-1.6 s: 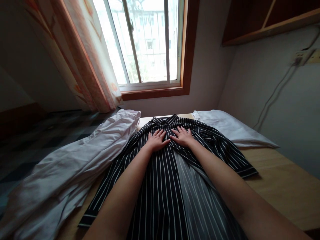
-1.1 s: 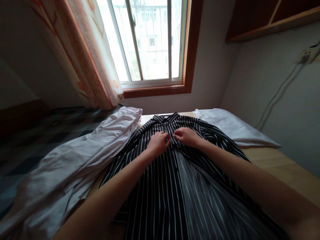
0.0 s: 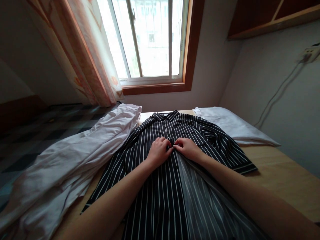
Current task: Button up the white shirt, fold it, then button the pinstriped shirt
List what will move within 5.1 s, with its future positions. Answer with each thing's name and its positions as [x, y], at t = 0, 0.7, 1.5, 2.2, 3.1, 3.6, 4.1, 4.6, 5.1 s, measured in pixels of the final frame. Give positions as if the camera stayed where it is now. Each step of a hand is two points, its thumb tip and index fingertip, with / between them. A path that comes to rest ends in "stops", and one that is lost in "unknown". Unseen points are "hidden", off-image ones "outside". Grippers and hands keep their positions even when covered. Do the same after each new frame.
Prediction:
left hand: [172, 148]/[171, 148] [173, 147]/[170, 150] [173, 147]/[171, 150] [172, 147]/[172, 149] [172, 142]/[171, 149] [172, 143]/[171, 149] stops

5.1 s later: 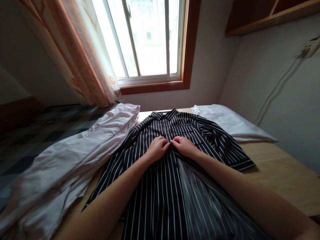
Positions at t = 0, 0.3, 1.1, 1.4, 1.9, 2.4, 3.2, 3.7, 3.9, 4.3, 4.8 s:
black pinstriped shirt: [171, 167] [171, 167] [170, 168] [170, 167] [170, 164] [168, 156] [170, 159] stops
left hand: [169, 143]/[168, 148] [170, 146]/[168, 148] [172, 148]/[172, 139] [171, 150]/[172, 140] [170, 145]/[170, 136] [169, 138]/[169, 130] [170, 148]/[172, 148] [170, 151]/[171, 151] [170, 151]/[170, 151] [172, 148]/[170, 152] [171, 148]/[170, 151]
right hand: [171, 141]/[172, 147] [171, 142]/[172, 147] [181, 134]/[179, 134] [181, 139]/[181, 131] [179, 136]/[179, 129] [177, 131]/[178, 124] [180, 146]/[178, 143] [174, 148]/[173, 148] [175, 149]/[173, 148] stops

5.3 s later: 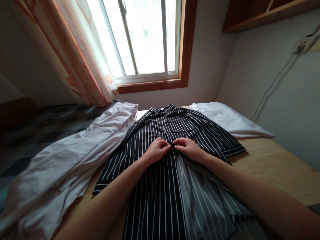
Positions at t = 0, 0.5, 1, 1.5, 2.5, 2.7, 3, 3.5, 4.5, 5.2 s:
black pinstriped shirt: [170, 159] [170, 159] [170, 159] [170, 159] [170, 159] [170, 160] [170, 160] [170, 159] [169, 157] [166, 144]
left hand: [171, 146]/[170, 149] [170, 146]/[170, 149] [170, 146]/[170, 149] [170, 146]/[170, 149] [169, 143]/[169, 149] [169, 143]/[169, 148] [169, 144]/[168, 149] [170, 145]/[169, 150] [166, 147]/[165, 138] [164, 135]/[162, 128]
right hand: [175, 147]/[171, 145] [173, 147]/[171, 147] [172, 148]/[170, 146] [171, 148]/[171, 147] [170, 145]/[171, 146] [170, 143]/[172, 148] [170, 144]/[172, 148] [171, 143]/[174, 149] [178, 144]/[177, 135] [172, 131]/[173, 124]

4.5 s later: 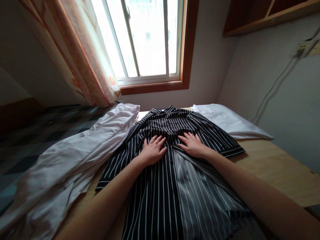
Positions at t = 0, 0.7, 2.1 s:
black pinstriped shirt: [169, 157] [166, 144] [168, 146]
left hand: [166, 148]/[166, 138] [165, 135]/[163, 129] [169, 142]/[167, 142]
right hand: [178, 145]/[178, 136] [173, 132]/[174, 125] [171, 139]/[171, 140]

